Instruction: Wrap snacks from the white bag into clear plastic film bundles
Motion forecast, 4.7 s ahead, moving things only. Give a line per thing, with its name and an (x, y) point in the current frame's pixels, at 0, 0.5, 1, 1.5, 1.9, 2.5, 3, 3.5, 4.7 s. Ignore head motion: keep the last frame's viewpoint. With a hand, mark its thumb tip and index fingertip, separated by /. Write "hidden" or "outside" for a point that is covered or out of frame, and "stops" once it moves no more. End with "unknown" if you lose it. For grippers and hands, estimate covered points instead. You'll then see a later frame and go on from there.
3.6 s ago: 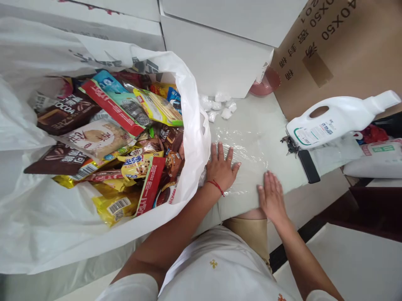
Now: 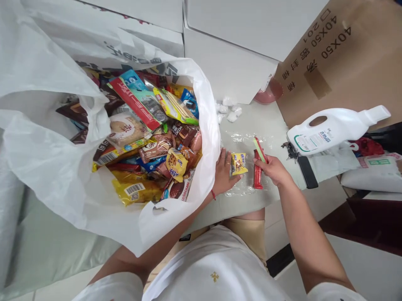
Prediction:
clear plastic film sheet: (247, 163) (247, 163) (249, 162) (254, 165) (258, 160) (257, 158) (260, 158) (254, 162) (254, 166)
small yellow cookie packet: (239, 164) (239, 164) (239, 164) (239, 164) (239, 164) (239, 164) (251, 174) (249, 174) (242, 174)
red and green snack packet: (260, 150) (266, 151) (254, 163) (254, 163) (254, 163) (246, 160) (257, 166) (256, 166) (253, 164)
left hand: (241, 175)/(231, 152) (239, 172)/(230, 153) (223, 156)/(227, 146) (222, 186)/(236, 173) (234, 168)/(233, 170) (234, 154)/(231, 158) (247, 163)/(250, 155) (244, 162)/(244, 165) (231, 163)/(235, 162)
right hand: (252, 158)/(257, 163) (258, 157)/(259, 158) (226, 188)/(231, 175) (262, 194)/(258, 191) (271, 184)/(268, 184) (247, 164)/(240, 160) (251, 165)/(247, 166) (248, 146)/(250, 137) (251, 174)/(241, 169)

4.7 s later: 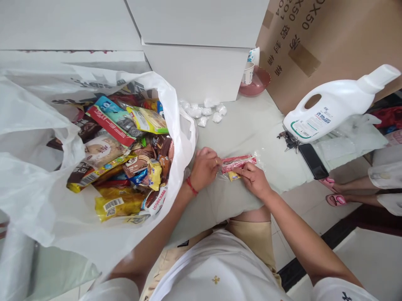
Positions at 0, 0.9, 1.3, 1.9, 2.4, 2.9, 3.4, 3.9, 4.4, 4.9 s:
clear plastic film sheet: (239, 165) (239, 168) (244, 167) (245, 166) (237, 167) (232, 173) (234, 170) (234, 171) (237, 172) (239, 171)
small yellow cookie packet: (233, 174) (247, 171) (248, 173) (249, 172) (243, 173) (236, 174) (242, 165) stops
red and green snack packet: (239, 162) (251, 161) (249, 161) (248, 160) (243, 160) (237, 160) (234, 161) (232, 164) stops
left hand: (219, 165)/(223, 163) (246, 168)/(249, 157) (244, 171)/(252, 162) (244, 170)/(252, 162) (240, 167)/(243, 159) (238, 162)/(245, 153) (233, 170)/(241, 166) (236, 170)/(240, 165) stops
right hand: (240, 172)/(230, 169) (262, 158)/(263, 138) (271, 152)/(269, 151) (261, 154)/(261, 156) (248, 161)/(242, 157) (244, 167)/(236, 157) (239, 191)/(230, 177) (245, 203)/(234, 197) (222, 197)/(227, 191) (230, 218)/(236, 201)

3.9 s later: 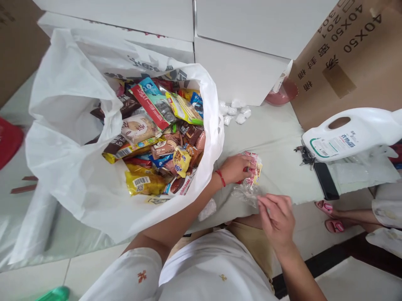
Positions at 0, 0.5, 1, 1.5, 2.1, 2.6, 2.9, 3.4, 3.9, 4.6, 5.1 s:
clear plastic film sheet: (249, 175) (251, 176) (252, 175) (252, 175) (249, 174) (251, 172) (252, 166) (254, 158) (253, 177) (285, 87) (285, 87)
small yellow cookie packet: (257, 171) (258, 172) (257, 171) (256, 174) hidden hidden hidden (254, 158) (251, 175) (285, 88) (285, 88)
red and green snack packet: (251, 167) (251, 170) (252, 168) (253, 170) (251, 177) (253, 170) (256, 160) (262, 169) (269, 179) hidden hidden
clear plastic film sheet: (207, 210) (207, 210) (207, 210) (207, 210) (207, 210) (207, 210) (207, 210) (207, 210) (207, 210) (207, 213) (205, 220)
left hand: (252, 174)/(256, 170) (252, 174)/(256, 170) (253, 175)/(257, 170) (253, 179)/(255, 175) (249, 172)/(254, 160) (247, 170)/(255, 164) (254, 178)/(263, 169) (258, 159)/(260, 152) (256, 161)/(251, 170) (195, 225)/(204, 219) (197, 218)/(198, 215)
right hand: (261, 208)/(253, 199) (236, 197)/(239, 192) (242, 219)/(253, 204) (250, 206)/(243, 200) (252, 164)/(250, 161) (254, 185)/(256, 168) (253, 184)/(254, 167) (282, 176)/(281, 161) (268, 180)/(260, 177) (297, 102)/(296, 107) (232, 212)/(230, 204)

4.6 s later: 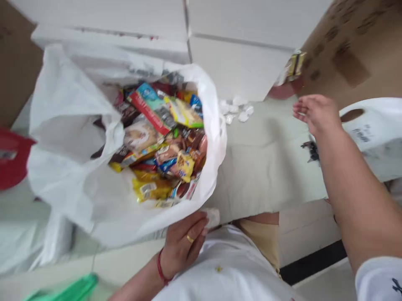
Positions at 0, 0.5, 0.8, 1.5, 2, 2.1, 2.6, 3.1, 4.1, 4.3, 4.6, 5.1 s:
clear plastic film sheet: (211, 218) (211, 223) (217, 218) (249, 193) (240, 181) (236, 175) (243, 183) (268, 179) (268, 171) (271, 168) (268, 165) (309, 146)
left hand: (200, 230)/(209, 224) (203, 221)/(204, 217) (206, 208)/(208, 213) (218, 193)/(219, 193) (237, 192)/(228, 193) (238, 192)/(230, 194) (231, 188)/(225, 189) (251, 182)/(246, 181) (242, 160)/(244, 158) (252, 179)/(249, 174) (242, 168)/(234, 165) (240, 164)/(234, 161)
right hand: (302, 98)/(301, 103) (236, 215)/(235, 207) (220, 208)/(215, 209) (268, 183)/(264, 186) (264, 182)/(262, 180) (259, 184)/(256, 186) (256, 184)/(256, 186) (277, 184)/(275, 186) (295, 168)/(295, 169) (295, 163)/(293, 163) (301, 160)/(299, 160) (344, 156)/(346, 155)

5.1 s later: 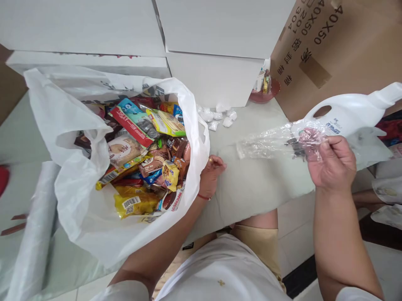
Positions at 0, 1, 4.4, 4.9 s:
clear plastic film sheet: (286, 140) (235, 150) hidden (233, 150)
left hand: (227, 166)/(221, 164) (233, 165)/(231, 166) unknown
right hand: (315, 145)/(317, 145) (237, 151)/(239, 154) (250, 146)/(261, 135) (231, 152)/(231, 155)

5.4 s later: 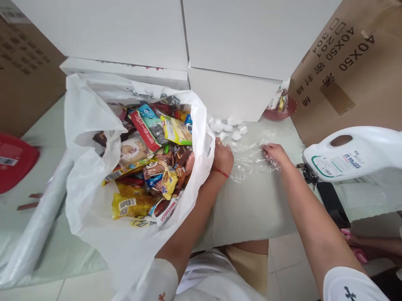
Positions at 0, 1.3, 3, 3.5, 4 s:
clear plastic film sheet: (251, 156) (253, 163) (192, 157) stops
long yellow snack packet: (127, 170) (127, 170) hidden hidden (257, 156)
left hand: (227, 146)/(222, 137) (244, 162)/(236, 146) unknown
right hand: (259, 145)/(263, 150) (262, 142)/(267, 143) (187, 158)/(182, 158) (128, 170)/(113, 160) (250, 166)/(259, 159)

